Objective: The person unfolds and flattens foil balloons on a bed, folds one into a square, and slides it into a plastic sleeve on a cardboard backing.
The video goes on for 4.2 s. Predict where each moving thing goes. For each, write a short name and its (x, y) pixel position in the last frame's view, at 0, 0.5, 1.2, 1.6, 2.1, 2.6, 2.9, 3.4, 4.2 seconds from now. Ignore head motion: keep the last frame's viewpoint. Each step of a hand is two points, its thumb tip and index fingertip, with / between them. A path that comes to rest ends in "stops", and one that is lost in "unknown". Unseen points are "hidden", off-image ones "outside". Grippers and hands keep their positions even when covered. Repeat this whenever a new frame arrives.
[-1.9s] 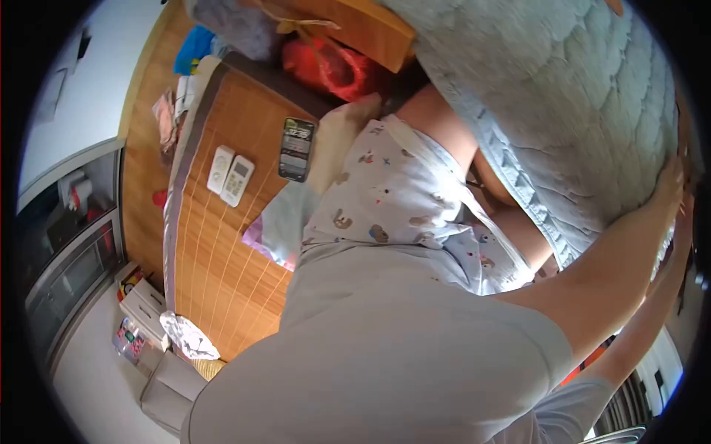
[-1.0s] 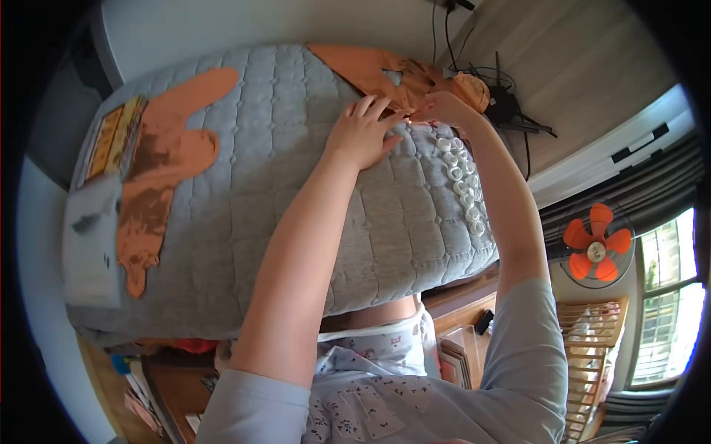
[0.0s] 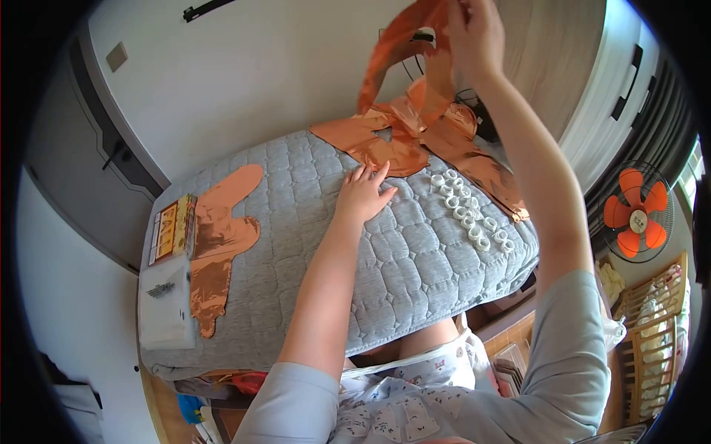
copper foil letter A balloon: (417, 39) (496, 224) (427, 417) (338, 344) (309, 306) (261, 310) stops
left hand: (394, 190)/(385, 160) (409, 227)/(351, 176) (335, 366)/(332, 341) (292, 304)/(279, 286) (271, 278)/(251, 255) (222, 349)/(189, 338) (223, 344)/(188, 332) (225, 346)/(191, 333) (228, 345)/(209, 331)
right hand: (454, 2)/outside (589, 322)/(582, 345) (467, 256)/(475, 227) (328, 226)/(335, 208) (341, 263)/(340, 222) (263, 284)/(250, 256) (211, 343)/(211, 334) (201, 326)/(207, 319) (326, 76)/(328, 80)

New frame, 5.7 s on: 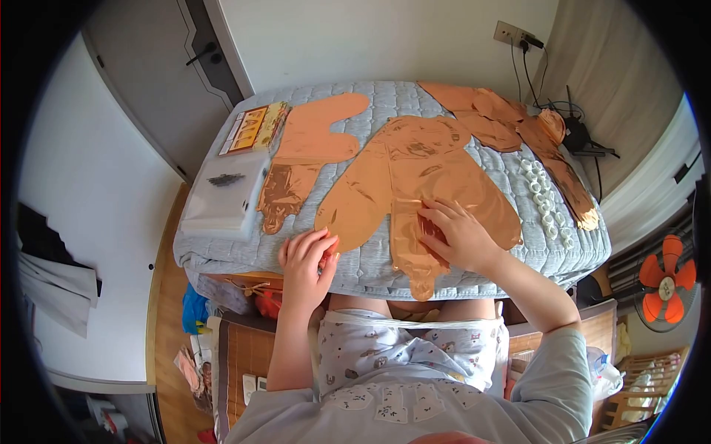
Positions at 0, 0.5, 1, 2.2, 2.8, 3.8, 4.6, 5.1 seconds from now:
copper foil letter L balloon: (422, 189) (422, 184) (429, 176) stops
copper foil letter L balloon: hidden hidden hidden (581, 187) (582, 181) (581, 178) (579, 179) (643, 118)
left hand: (334, 256)/(331, 240) (328, 255)/(326, 237) (325, 255)/(321, 236) (581, 226)/(583, 218) (587, 222)/(584, 217) (587, 211)/(586, 207) (578, 199)/(585, 194) (567, 203)/(564, 194)
right hand: (425, 241)/(423, 210) (419, 235)/(424, 198) (466, 242)/(468, 205) (589, 216)/(590, 214) (591, 218)/(592, 215) (592, 218)/(592, 213) (598, 204)/(596, 201) (680, 145)/(681, 140)

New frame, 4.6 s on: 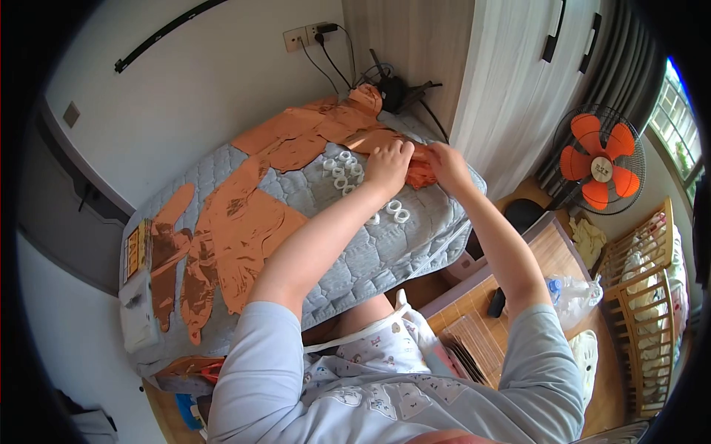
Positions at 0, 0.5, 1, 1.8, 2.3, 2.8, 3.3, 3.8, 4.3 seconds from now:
copper foil letter L balloon: (389, 142) (404, 29) (502, 52) (456, 90) (326, 77) (285, 88) (302, 109) (232, 55) (244, 227)
left hand: (400, 162)/(405, 152) (395, 171)/(391, 163) (397, 120)/(380, 90) (333, 175)/(330, 167) (278, 192)/(278, 187) (255, 200)/(258, 195) (238, 198)/(242, 192) (189, 120)/(195, 115) (197, 183)/(200, 180)
right hand: (428, 152)/(427, 149) (479, 14)/(482, 6) (621, 22)/outside unknown

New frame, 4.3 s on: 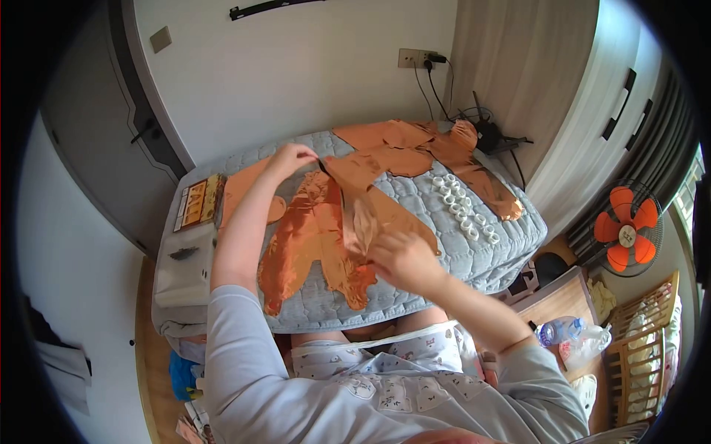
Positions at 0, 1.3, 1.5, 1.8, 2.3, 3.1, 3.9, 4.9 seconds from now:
copper foil letter L balloon: (372, 211) (344, 220) (345, 221) (344, 219) (346, 221) (343, 222) (344, 229) (344, 231)
left hand: (313, 156)/(315, 155) (304, 174)/(306, 173) (304, 175)/(307, 173) (302, 174)/(306, 172) (297, 175)/(305, 173) (302, 159)/(306, 155) (303, 223)/(307, 213) (312, 239)/(319, 213)
right hand: (375, 265)/(375, 257) (346, 287)/(346, 280) (348, 287)/(346, 280) (347, 286)/(345, 278) (347, 286)/(343, 277) (351, 287)/(345, 275) (391, 212)/(375, 210) (388, 221)/(377, 224)

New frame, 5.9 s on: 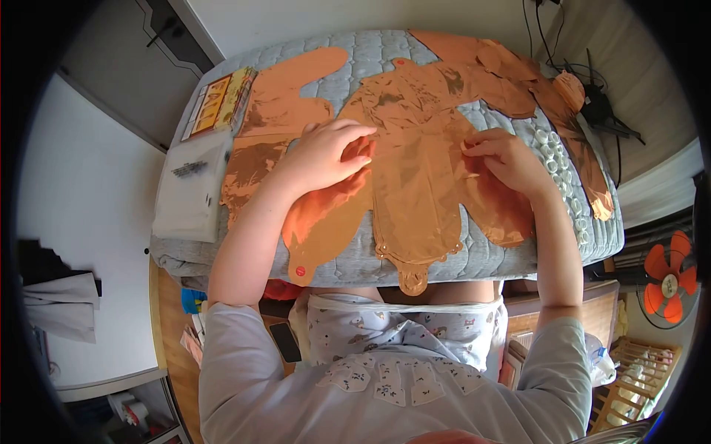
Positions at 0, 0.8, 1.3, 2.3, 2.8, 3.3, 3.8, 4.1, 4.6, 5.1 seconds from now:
left hand: (368, 165)/(372, 131) (382, 169)/(384, 123) (385, 171)/(387, 126) (382, 169)/(387, 123) (383, 168)/(383, 121) (385, 165)/(382, 116) (383, 154)/(380, 110) (383, 164)/(380, 112) (380, 167)/(382, 113) (383, 171)/(381, 122)
right hand: (492, 160)/(472, 149) (488, 157)/(472, 149) (484, 157)/(470, 149) (452, 120)/(446, 111) (474, 137)/(468, 127) (492, 167)/(478, 155) (494, 172)/(476, 161) (493, 170)/(475, 161) (494, 170)/(475, 161) (494, 145)/(478, 130)

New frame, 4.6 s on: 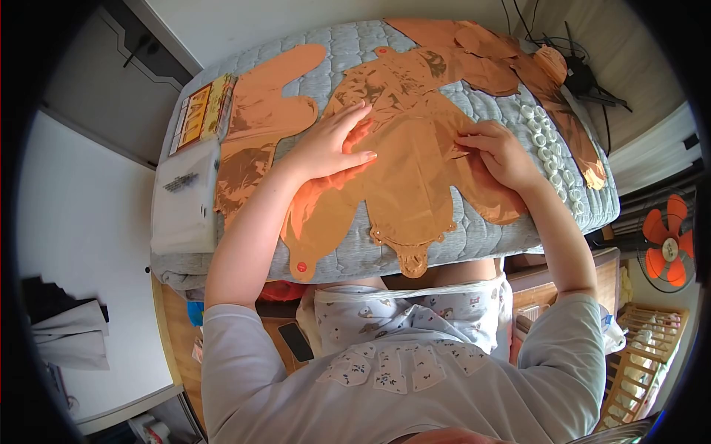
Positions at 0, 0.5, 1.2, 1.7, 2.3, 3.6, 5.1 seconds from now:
copper foil letter L balloon: (407, 153) (408, 149) (407, 148) (406, 149) (405, 152) (387, 118) hidden
left hand: (370, 157)/(366, 104) (373, 161)/(366, 113) (372, 163)/(366, 112) (373, 164)/(368, 112) (374, 163)/(367, 112) (368, 161)/(368, 112) (356, 120)/(358, 87)
right hand: (483, 149)/(463, 142) (481, 125)/(463, 112) (433, 55)/(447, 59) (394, 47)/(413, 18) (448, 100)/(464, 99) (419, 114)/(422, 87) unknown

